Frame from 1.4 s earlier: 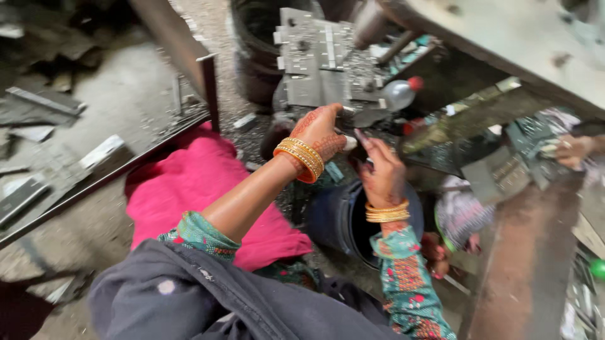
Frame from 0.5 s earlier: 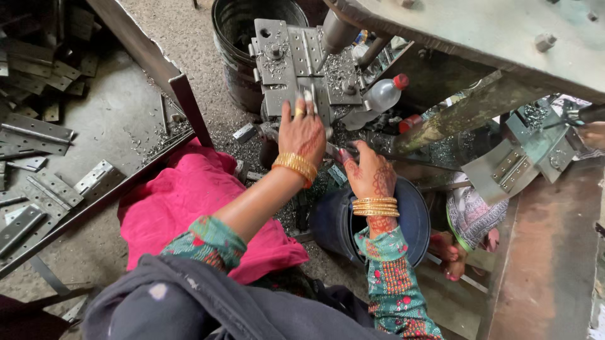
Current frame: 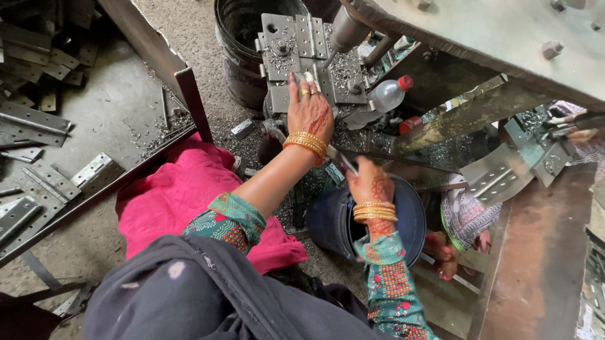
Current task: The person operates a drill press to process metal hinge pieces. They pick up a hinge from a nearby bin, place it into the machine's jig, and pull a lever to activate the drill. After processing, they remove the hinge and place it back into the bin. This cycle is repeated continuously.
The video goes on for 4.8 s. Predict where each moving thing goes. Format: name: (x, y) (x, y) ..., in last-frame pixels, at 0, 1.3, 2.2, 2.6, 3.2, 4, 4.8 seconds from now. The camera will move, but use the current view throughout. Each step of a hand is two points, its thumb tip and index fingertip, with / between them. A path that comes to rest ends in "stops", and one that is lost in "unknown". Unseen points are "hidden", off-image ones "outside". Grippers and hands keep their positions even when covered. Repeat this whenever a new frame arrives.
bent metal drill press lever: (338, 159) (332, 163) (337, 163) (333, 158) (331, 160) (326, 171) (322, 156)
steel hinge with holes: (316, 81) (312, 52) (314, 86) (317, 94) (317, 81) (315, 64) (312, 56)
left hand: (322, 105)/(312, 93) (313, 83)/(309, 70) (334, 100)/(327, 101) (322, 120)/(312, 120) (324, 100)/(314, 93) (319, 86)/(316, 77) (96, 170)/(64, 169)
right hand: (346, 174)/(357, 169) (335, 184)/(345, 190) (355, 153)/(362, 150) (347, 155)/(359, 153) (345, 174)/(352, 183) (330, 182)/(341, 191) (361, 151)/(373, 150)

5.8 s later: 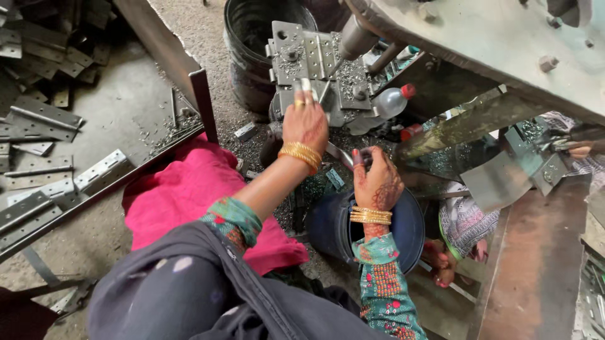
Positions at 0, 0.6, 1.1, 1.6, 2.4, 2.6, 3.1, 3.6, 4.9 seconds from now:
bent metal drill press lever: (337, 154) (325, 175) (322, 172) (324, 170) (332, 157) (341, 166) (334, 159) (336, 158) (327, 159)
steel hinge with holes: (320, 57) (314, 46) (314, 37) hidden hidden hidden hidden hidden hidden
steel hinge with holes: (307, 93) (317, 87) (318, 77) (319, 65) (325, 114) (309, 100) (319, 89) (323, 86) (316, 59)
left hand: (323, 108)/(313, 99) (320, 111)/(312, 114) (320, 99)/(316, 84) (319, 92)/(315, 87) (330, 131)/(340, 118) (342, 102)/(336, 102) (322, 113)/(309, 103) (332, 103)/(320, 90) (322, 88)/(315, 74)
right hand: (355, 153)/(365, 154) (326, 184)/(333, 198) (332, 180)/(339, 195) (337, 179)/(340, 197) (363, 149)/(366, 154) (365, 151)/(367, 155) (359, 154)/(364, 158) (353, 163)/(360, 168) (343, 180)/(348, 192)

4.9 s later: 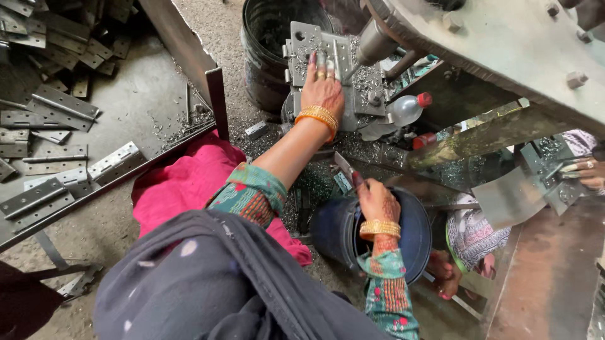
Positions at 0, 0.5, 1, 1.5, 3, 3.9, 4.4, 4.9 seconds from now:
bent metal drill press lever: (340, 162) (348, 176) (340, 165) (345, 155) (345, 168) (343, 163) (334, 177) (335, 175)
steel hinge with holes: (335, 61) (335, 65) (335, 65) (335, 65) (335, 65) (334, 37) (328, 30) hidden
steel hinge with holes: (116, 163) (116, 163) (129, 163) (137, 150) (338, 97) (337, 78) (332, 73) (337, 59)
left hand: (339, 91)/(333, 76) (266, 115)/(265, 105) (145, 167)/(119, 145) (150, 161)/(137, 130) (338, 124)/(331, 130) (333, 105)/(327, 112) (330, 92)/(328, 81) (328, 82)/(324, 77)
right hand: (355, 185)/(360, 197) (369, 184)/(378, 180) (377, 160)/(384, 165) (375, 155)/(384, 158) (354, 184)/(362, 189) (349, 185)/(358, 193) (338, 190)/(348, 201) (333, 191)/(343, 200)

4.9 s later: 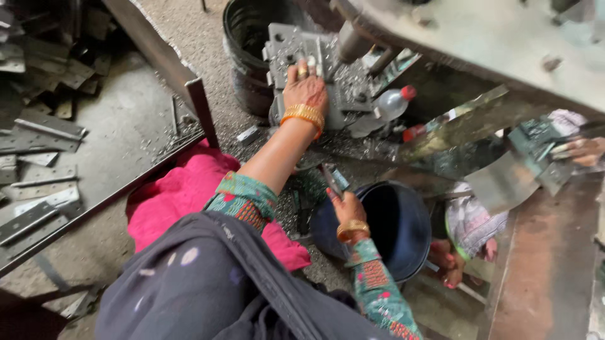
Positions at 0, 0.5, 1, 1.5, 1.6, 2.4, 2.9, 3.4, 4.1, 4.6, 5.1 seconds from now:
bent metal drill press lever: (326, 174) (334, 161) (338, 161) (328, 173) (329, 172) (328, 175) (327, 178) (321, 164) (330, 158) (334, 153) (347, 160)
steel hinge with holes: (319, 59) (331, 105) (326, 109) (319, 89) (323, 86) (319, 73) (319, 65) stops
steel hinge with holes: (49, 130) (49, 130) (49, 130) (49, 130) (49, 130) (49, 130) (49, 130) (49, 130) (86, 142) (144, 142) (329, 108)
steel hinge with holes: hidden hidden hidden hidden hidden hidden hidden (13, 167) (37, 152) (31, 146) (31, 146)
left hand: (312, 82)/(308, 77) (334, 125)/(337, 115) (320, 130)/(313, 129) (324, 107)/(317, 103) (323, 110)/(317, 104) (321, 94)/(315, 87) (316, 92)/(312, 83) (77, 174)/(33, 187) (89, 143)/(85, 132) (166, 152)/(153, 145) (334, 138)/(326, 130)
right hand: (326, 190)/(336, 199) (352, 158)/(362, 156) (350, 161)/(360, 162) (332, 185)/(339, 190) (331, 186)/(337, 198) (336, 186)/(347, 197) (327, 192)/(339, 202) (371, 159)/(377, 158) (372, 152)/(382, 158) (367, 143)/(378, 147) (358, 151)/(371, 156)

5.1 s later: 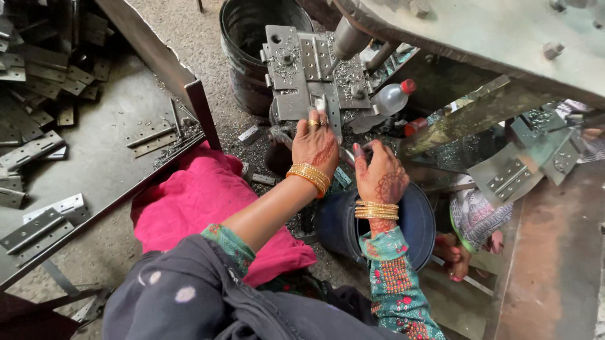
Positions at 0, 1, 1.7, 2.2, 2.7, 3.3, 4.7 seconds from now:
bent metal drill press lever: (344, 154) (326, 167) (322, 170) (327, 169) (329, 154) (331, 152) (324, 172)
steel hinge with holes: (317, 58) (303, 29) hidden hidden hidden hidden hidden
steel hinge with holes: (323, 102) (313, 73) (307, 65) (316, 52) (327, 90) (309, 88) (313, 69)
left hand: (330, 132)/(322, 124) (310, 97)/(306, 94) (309, 89)/(306, 86) (307, 77)/(303, 69) (331, 111)/(333, 102) (312, 115)/(303, 112) (311, 90)/(309, 78)
right hand: (354, 144)/(368, 149) (344, 179)/(348, 191) (338, 177)/(345, 193) (333, 180)/(338, 196) (371, 142)/(374, 139) (358, 139)/(364, 144) (338, 181)/(345, 195)

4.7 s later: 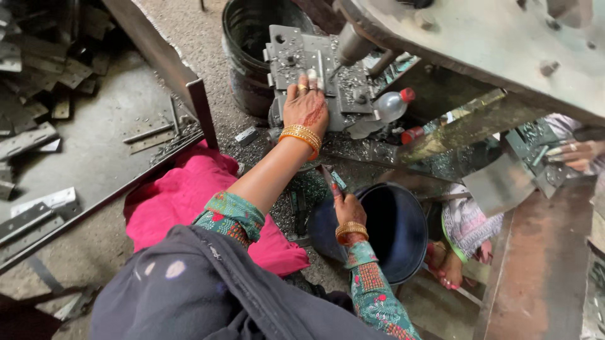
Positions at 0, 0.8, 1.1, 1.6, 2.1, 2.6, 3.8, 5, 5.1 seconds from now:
bent metal drill press lever: (326, 175) (330, 156) (322, 151) (330, 150) (345, 158) (330, 174) (328, 172) (339, 160) (339, 161)
steel hinge with holes: (320, 72) (318, 58) (318, 58) (318, 58) (318, 58) (314, 48) hidden hidden hidden
steel hinge with holes: (149, 134) (149, 134) (154, 127) (162, 126) (325, 108) (320, 92) (321, 66) (322, 105) (325, 118)
left hand: (318, 93)/(316, 81) (192, 131)/(186, 125) (157, 142)/(148, 133) (165, 140)/(160, 128) (330, 134)/(322, 138) (322, 117)/(316, 113) (315, 98)/(313, 93) (325, 124)/(319, 123) (321, 133)/(313, 131)
right hand: (340, 184)/(345, 199) (383, 166)/(386, 156) (374, 146)/(381, 145) (368, 138)/(375, 138) (356, 152)/(370, 153) (350, 180)/(350, 198) (342, 184)/(346, 197) (369, 152)/(371, 154) (364, 149)/(368, 153)

